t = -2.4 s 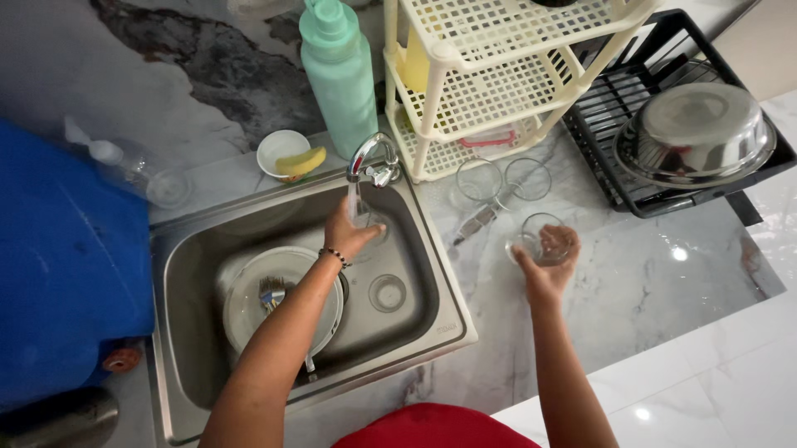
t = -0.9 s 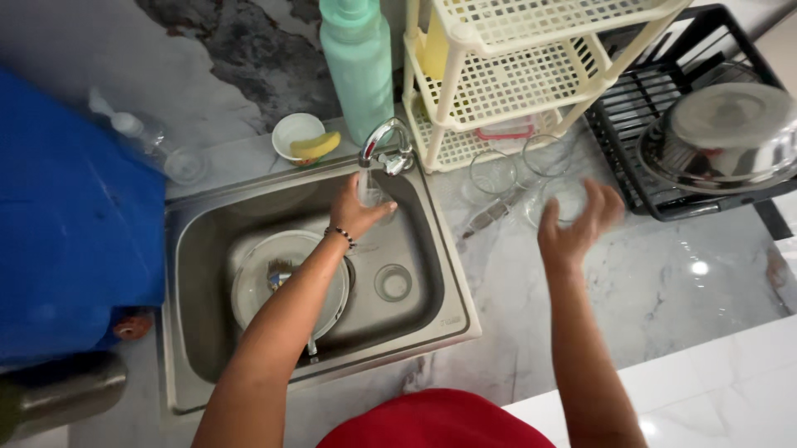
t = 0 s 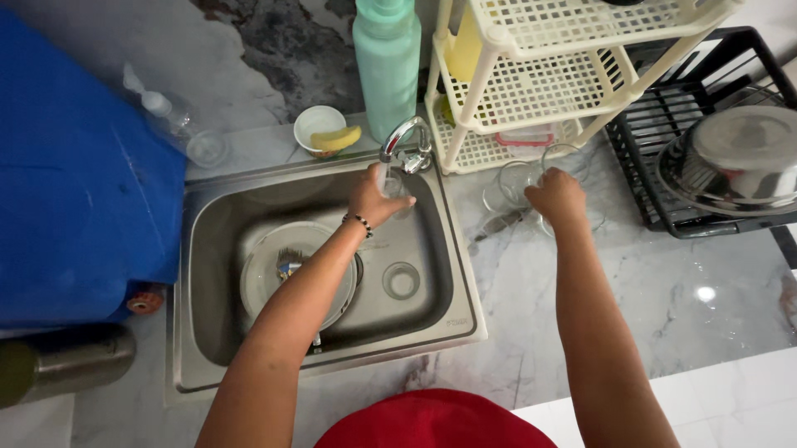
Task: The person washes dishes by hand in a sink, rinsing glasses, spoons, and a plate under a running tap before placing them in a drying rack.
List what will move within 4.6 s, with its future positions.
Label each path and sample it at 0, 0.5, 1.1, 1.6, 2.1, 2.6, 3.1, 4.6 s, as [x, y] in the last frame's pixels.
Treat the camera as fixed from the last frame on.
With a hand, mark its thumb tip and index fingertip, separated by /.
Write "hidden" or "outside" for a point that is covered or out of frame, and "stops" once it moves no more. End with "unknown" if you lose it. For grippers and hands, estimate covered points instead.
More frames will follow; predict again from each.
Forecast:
clear drinking glass: [395, 189] [391, 190] [391, 189] [389, 183] [378, 182] [381, 171] [379, 181] [358, 200]
clear drinking glass: [570, 219] [568, 218] [553, 221] [486, 256] [340, 291] [357, 249] [369, 245] [369, 244]
clear drinking glass: [512, 188] [511, 193] [513, 197] [459, 251] [336, 242] hidden hidden hidden
clear drinking glass: [560, 165] [557, 168] [557, 170] [470, 225] [377, 247] [391, 221] stops
left hand: [418, 204]/[391, 171] [411, 205]/[386, 170] [411, 200]/[387, 170] [416, 195]/[393, 163] [402, 198]/[391, 167] [405, 193]/[389, 159] [398, 201]/[383, 166] [342, 177]/[364, 187]
right hand: [527, 195]/[544, 192] [534, 196]/[543, 192] [531, 196]/[537, 192] [489, 236]/[486, 238] [354, 279]/[341, 273] [356, 253]/[359, 232] [372, 188]/[391, 192] [362, 169]/[357, 171]

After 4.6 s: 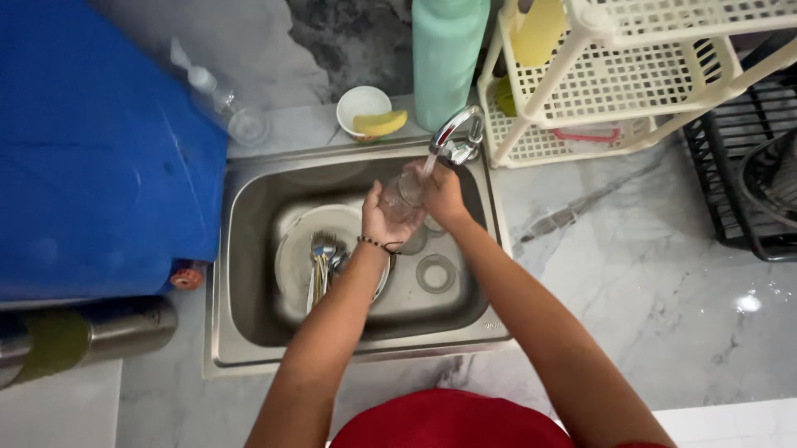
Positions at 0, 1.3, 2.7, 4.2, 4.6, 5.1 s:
clear drinking glass: [402, 195] [401, 294] stops
clear drinking glass: [435, 274] [435, 274] [418, 174] [429, 198] [427, 194] [431, 205]
left hand: [386, 169]/[408, 180] [431, 316]/[436, 268] [444, 182]/[412, 155] [463, 192]/[451, 166] [460, 180]/[440, 164] [445, 171]/[431, 169]
right hand: [410, 163]/[403, 164] [419, 204]/[416, 197] [446, 176]/[421, 192] [442, 210]/[427, 202] [444, 212]/[431, 209] [446, 211]/[439, 198]

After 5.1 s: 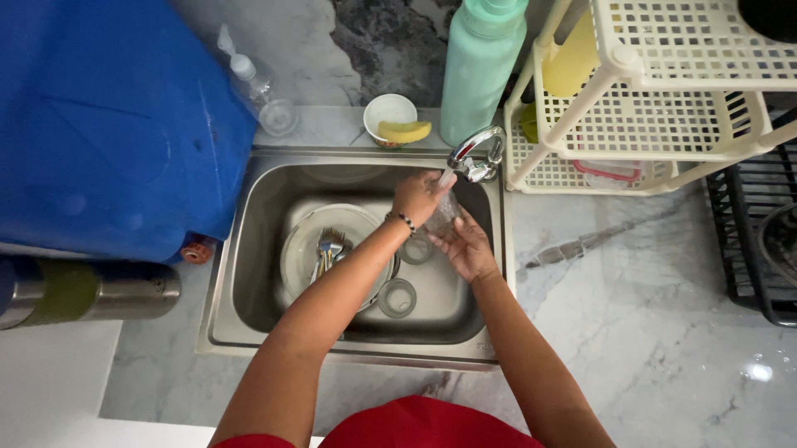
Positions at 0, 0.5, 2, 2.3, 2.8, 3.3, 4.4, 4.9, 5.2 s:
clear drinking glass: [442, 214] [444, 216] [423, 285] [432, 288] [438, 296] stops
bunch of spoons and forks: [330, 253] [330, 253] [330, 253] [297, 280] [306, 278] [346, 253] [440, 201] [454, 214] [445, 223]
left hand: [461, 183]/[448, 180] [455, 233]/[450, 227] [357, 231]/[336, 219] [353, 279]/[315, 262] [339, 278]/[322, 260] [397, 244]/[381, 222] [438, 202]/[442, 217] [456, 200]/[428, 181] [444, 204]/[447, 197]
right hand: [456, 222]/[451, 209] [469, 208]/[437, 221] [424, 289]/[433, 296] [427, 315]/[440, 315] [439, 316]/[447, 314] [409, 280]/[420, 277] [439, 195]/[417, 210] [426, 223]/[430, 223] [427, 227]/[428, 230]

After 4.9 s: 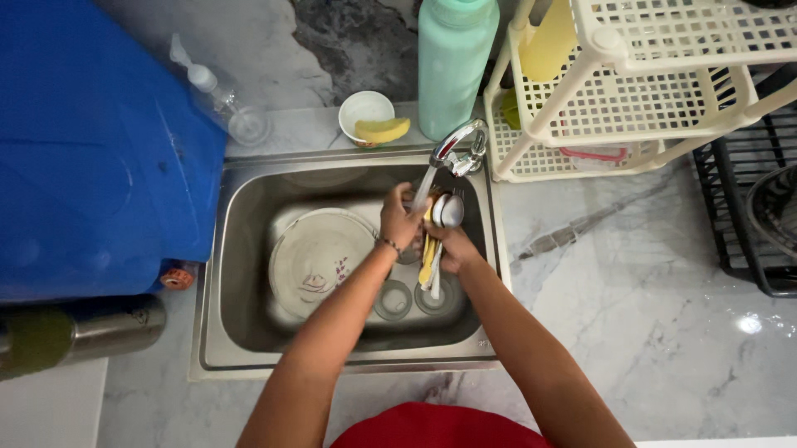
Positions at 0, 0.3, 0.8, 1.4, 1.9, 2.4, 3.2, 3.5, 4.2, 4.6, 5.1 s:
bunch of spoons and forks: [438, 236] [438, 240] [433, 245] [433, 244] [444, 257] [446, 255] [446, 251] [446, 252] [447, 252] [446, 254] [440, 256]
silver fork: [408, 203] [412, 203] [411, 208] [416, 183] [437, 177] [442, 178] [406, 267] [406, 269] [400, 275] stops
left hand: [442, 198]/[411, 179] [430, 202]/[433, 193] [420, 211]/[427, 205] [420, 193]/[427, 173] [449, 175]/[457, 165] [461, 168]/[464, 162] [438, 260]/[437, 258] [434, 247]/[423, 256] [402, 278]/[400, 261] [445, 265]/[436, 270] [456, 227]/[433, 206]
right hand: [414, 223]/[417, 221] [415, 227]/[416, 229] [409, 239]/[408, 246] [413, 238]/[413, 245] [429, 249]/[427, 259] [430, 241]/[428, 253] [428, 237]/[428, 245] [428, 240]/[428, 246] [431, 237]/[428, 249] [429, 238]/[428, 247] [416, 250]/[422, 249]

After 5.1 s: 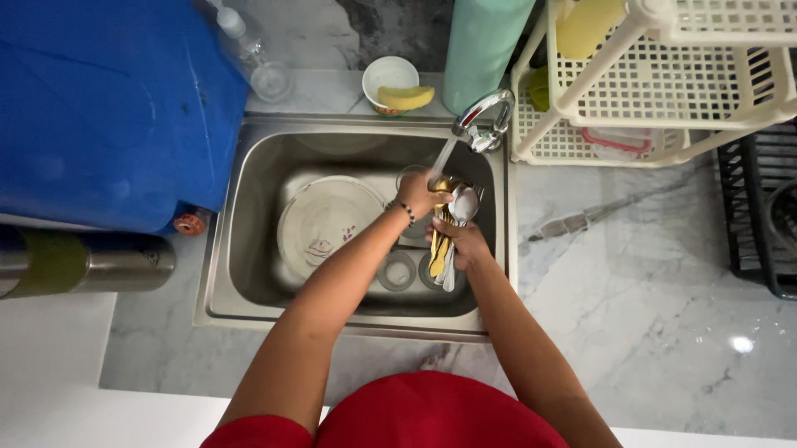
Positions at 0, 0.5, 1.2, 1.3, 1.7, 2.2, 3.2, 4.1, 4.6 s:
gold spoon: [437, 185] [448, 158] [455, 149] [454, 150] [455, 150] [456, 154] [411, 245] [402, 251] [402, 251]
silver spoon: hidden hidden hidden hidden hidden hidden hidden [428, 190] [442, 159]
left hand: [470, 201]/[449, 180] [468, 155]/[469, 156] [481, 138]/[481, 142] [470, 138]/[478, 129] [475, 140]/[478, 150] [475, 142]/[465, 138] [411, 253]/[423, 248] [449, 196]/[436, 182] [457, 146]/[461, 126]

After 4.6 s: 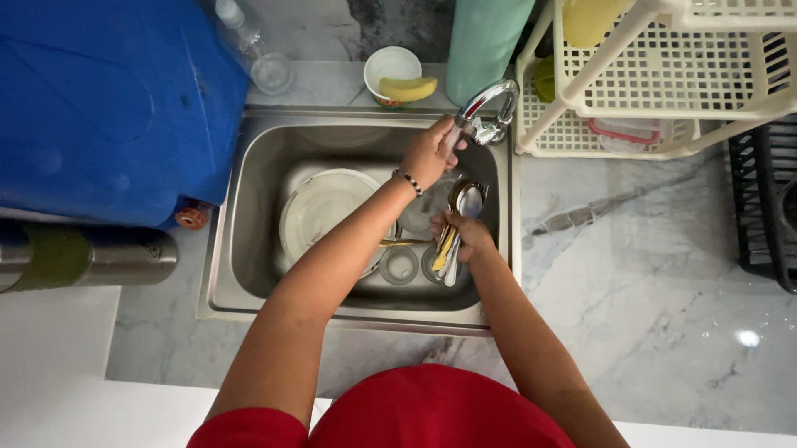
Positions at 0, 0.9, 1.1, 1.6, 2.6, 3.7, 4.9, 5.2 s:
silver spoon: [448, 149] [464, 143] [468, 146] [439, 178] [419, 239] stops
silver utensil: hidden hidden hidden hidden hidden [447, 165] [450, 146] [457, 152]
left hand: [464, 136]/[468, 114] [485, 142]/[478, 137] [490, 151]/[481, 134] [442, 186]/[434, 191] [437, 241]/[441, 241] [472, 137]/[483, 138] [469, 139]/[468, 125] [475, 146]/[480, 131]
right hand: [441, 209]/[436, 218] [444, 208]/[440, 208] [444, 207]/[439, 209] [447, 208]/[442, 208] [445, 205]/[441, 202] [441, 209]/[438, 211] stops

